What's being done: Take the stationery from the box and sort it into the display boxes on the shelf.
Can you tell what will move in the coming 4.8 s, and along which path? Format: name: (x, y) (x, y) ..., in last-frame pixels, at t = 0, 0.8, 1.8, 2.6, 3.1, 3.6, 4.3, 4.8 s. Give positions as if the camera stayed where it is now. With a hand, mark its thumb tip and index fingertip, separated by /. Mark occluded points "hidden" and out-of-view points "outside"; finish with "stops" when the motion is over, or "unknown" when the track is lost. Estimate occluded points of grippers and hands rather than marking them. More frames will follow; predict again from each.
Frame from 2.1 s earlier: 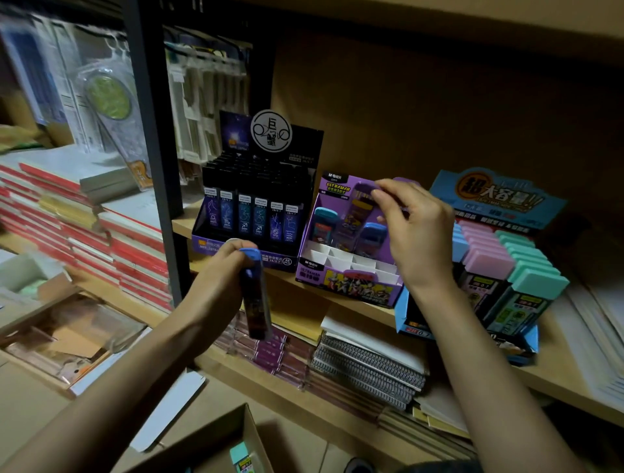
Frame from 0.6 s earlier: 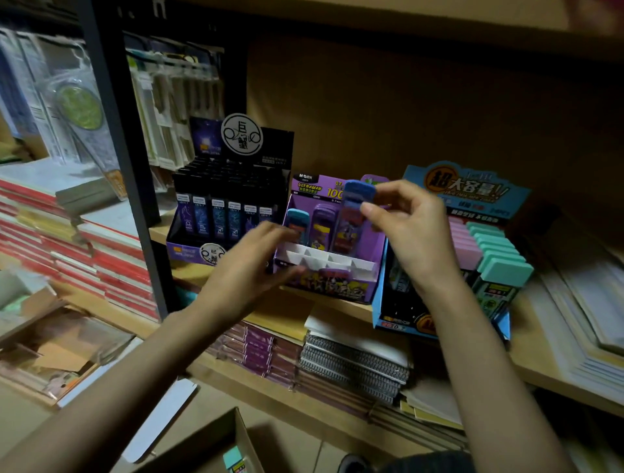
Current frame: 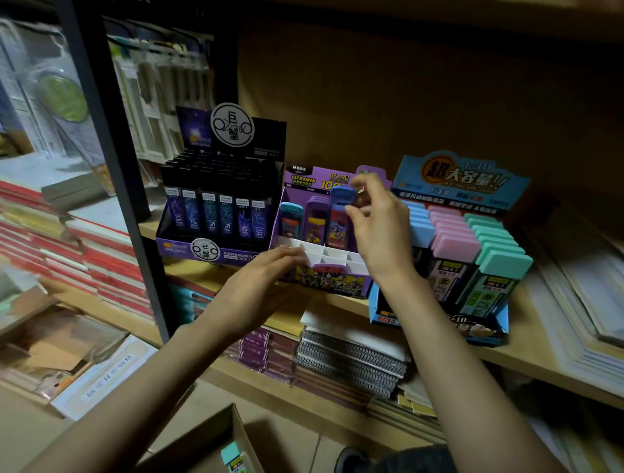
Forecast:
left hand: (295, 286)/(310, 255) (281, 299)/(295, 251) (291, 301)/(312, 253) (288, 297)/(303, 251) outside/(173, 458) outside outside outside
right hand: (346, 206)/(347, 183) (302, 232)/(284, 204) (336, 249)/(324, 213) (321, 246)/(312, 222) (241, 451)/(242, 448) outside outside outside

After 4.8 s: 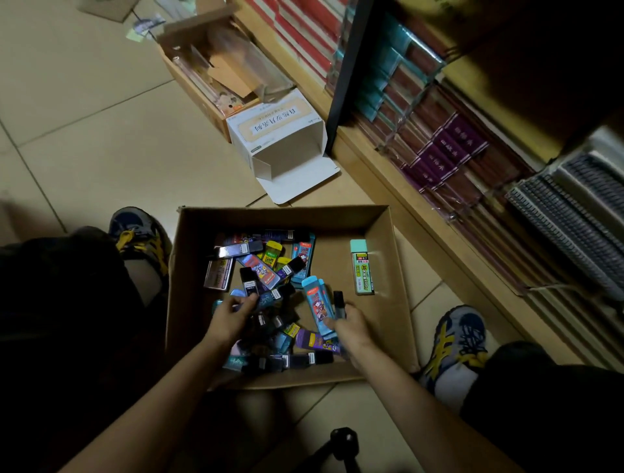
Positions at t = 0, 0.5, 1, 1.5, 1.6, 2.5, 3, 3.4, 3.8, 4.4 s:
teal lead case with red label: (318, 305) (333, 253) (378, 180) outside outside outside outside hidden outside outside
teal lead case with red label: (329, 303) (348, 271) (401, 222) outside outside outside outside outside outside outside
black-capped green lead tube: (340, 314) (365, 293) (437, 252) outside outside outside outside stops
black-capped blue lead tube: hidden hidden (411, 168) outside outside outside hidden hidden hidden outside
left hand: (256, 294)/(253, 305) (313, 267)/(314, 266) (407, 197)/(386, 183) outside outside outside unknown
right hand: (323, 321)/(327, 313) (338, 279)/(342, 269) (433, 202)/(395, 211) outside unknown

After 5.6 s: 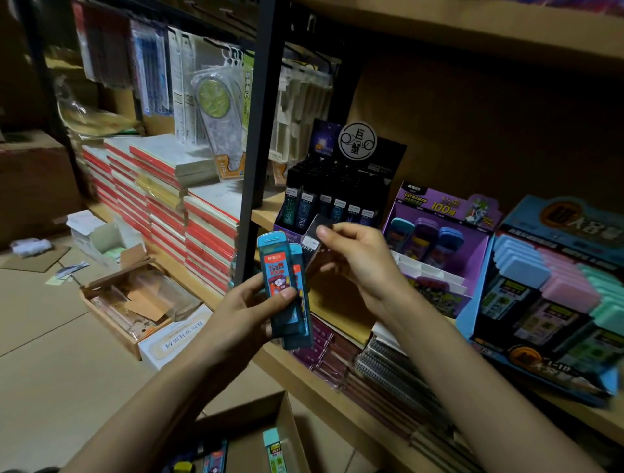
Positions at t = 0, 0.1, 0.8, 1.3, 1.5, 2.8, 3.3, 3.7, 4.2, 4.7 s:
teal lead case with red label: (280, 281) (275, 280) (255, 270) (284, 283) (313, 299) (311, 305) (395, 198) (402, 214) (399, 218) (394, 230)
teal lead case with red label: (299, 297) (295, 294) (275, 284) (303, 295) (331, 306) (398, 226) (405, 226) hidden hidden hidden
black-capped dark pink lead tube: (309, 248) (319, 235) (323, 216) stops
left hand: (292, 294)/(300, 275) (287, 291)/(294, 272) (269, 283)/(273, 261) (298, 298)/(301, 273) (325, 314)/(330, 287) (322, 302)/(322, 290) (401, 204)/(408, 193) (406, 219)/(409, 204) (393, 261)/(379, 237) (391, 257)/(376, 237)
right hand: (319, 230)/(313, 236) (339, 208)/(333, 212) (329, 192)/(333, 189) (311, 242)/(303, 253) (330, 274)/(327, 267) (411, 215)/(412, 201) (424, 227)/(411, 202) (419, 217)/(421, 195) (417, 199)/(418, 192) (408, 223)/(407, 211)

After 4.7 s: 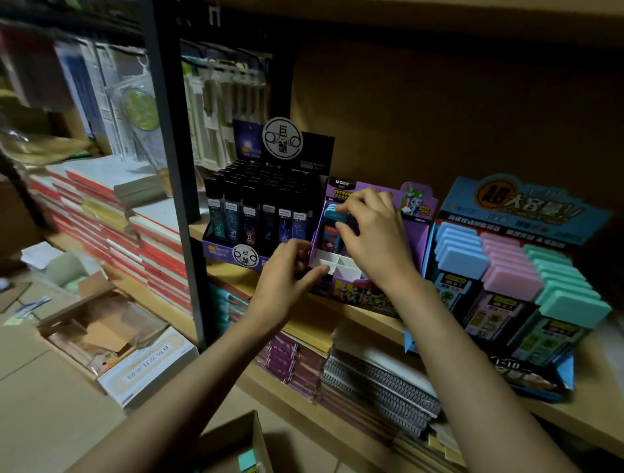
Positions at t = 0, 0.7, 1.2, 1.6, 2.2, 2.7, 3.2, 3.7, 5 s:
purple pencil lead case: hidden outside outside outside outside outside outside (212, 418) (360, 231)
black-capped blue-pink lead tube: hidden hidden outside outside outside outside outside outside (240, 304)
black-capped violet lead tube: hidden hidden hidden hidden hidden hidden hidden (126, 451) (209, 286)
black-capped teal lead tube: hidden hidden hidden hidden hidden outside outside outside (207, 336)
left hand: (326, 262)/(312, 241) outside outside outside outside outside outside outside (237, 303)/(240, 303)
right hand: (341, 222)/(340, 209) outside outside outside outside outside outside/(210, 464) (196, 435)/(202, 396) (367, 212)/(375, 195)

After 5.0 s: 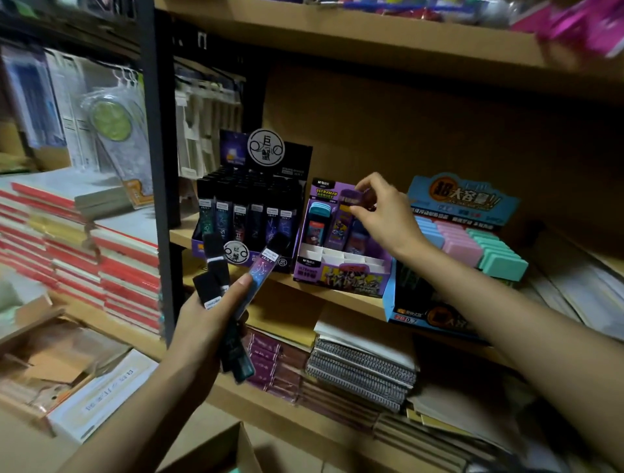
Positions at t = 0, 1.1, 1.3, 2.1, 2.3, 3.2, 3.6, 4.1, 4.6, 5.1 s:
purple pencil lead case: (341, 222) (338, 231) (337, 232) (336, 240) stops
black-capped blue-pink lead tube: (260, 271) (259, 278) (265, 279) (302, 210) (264, 210) (258, 216) (255, 224) stops
black-capped violet lead tube: (218, 268) (219, 271) (224, 270) (211, 259) (189, 256) (168, 258) (172, 255) (197, 276) (281, 202) (270, 225)
black-capped teal lead tube: (218, 314) (220, 321) (223, 322) (210, 319) (187, 317) (155, 323) (153, 323) (171, 339) (165, 324) (177, 313)
left hand: (249, 279)/(245, 285) (249, 285)/(244, 292) (255, 287)/(251, 290) (232, 273)/(234, 280) (207, 270)/(211, 279) (176, 273)/(183, 277) (174, 274)/(184, 273) (203, 291)/(209, 290) (197, 276)/(190, 277) (190, 284)/(192, 269)
right hand: (347, 205)/(353, 191) (341, 222)/(344, 203) (314, 239)/(313, 236) (323, 189)/(325, 182) (270, 183)/(272, 177) (262, 191)/(262, 182) (257, 204)/(265, 215) (201, 252)/(198, 249) (299, 179)/(299, 168) (270, 195)/(271, 182)

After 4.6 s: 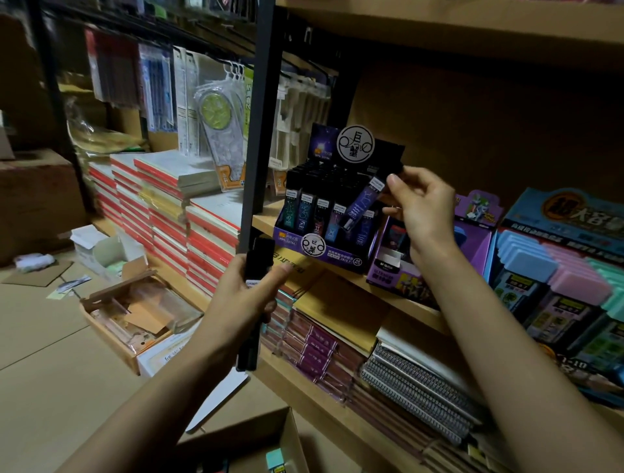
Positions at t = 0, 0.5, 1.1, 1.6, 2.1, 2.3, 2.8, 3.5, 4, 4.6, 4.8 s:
black-capped violet lead tube: (365, 201) (349, 222) (349, 223) (349, 223) (349, 223) (349, 223) (349, 223) (349, 223) hidden hidden hidden
black-capped green lead tube: hidden (271, 321) (282, 311) (290, 304) (371, 212) (370, 223) stops
black-capped teal lead tube: (253, 302) (265, 295) (270, 292) (279, 293) (267, 284) (259, 283) (271, 287) (284, 253) (298, 186) (289, 208) (290, 210)
left hand: (286, 263)/(277, 263) (281, 270)/(281, 255) (284, 256)/(284, 256) (293, 273)/(297, 266) (278, 269)/(279, 262) (269, 265)/(270, 262) (282, 270)/(283, 267) (301, 243)/(302, 238) (282, 245)/(272, 219) (282, 239)/(278, 225) (279, 246)/(278, 228)
right hand: (393, 179)/(393, 167) (357, 192)/(359, 179) (364, 197)/(366, 211) (304, 248)/(296, 254) (387, 178)/(388, 171) (384, 183)/(384, 176) (377, 196)/(376, 190) (293, 221)/(289, 227) (313, 160)/(307, 161) (293, 183)/(298, 185) (290, 188)/(301, 209)

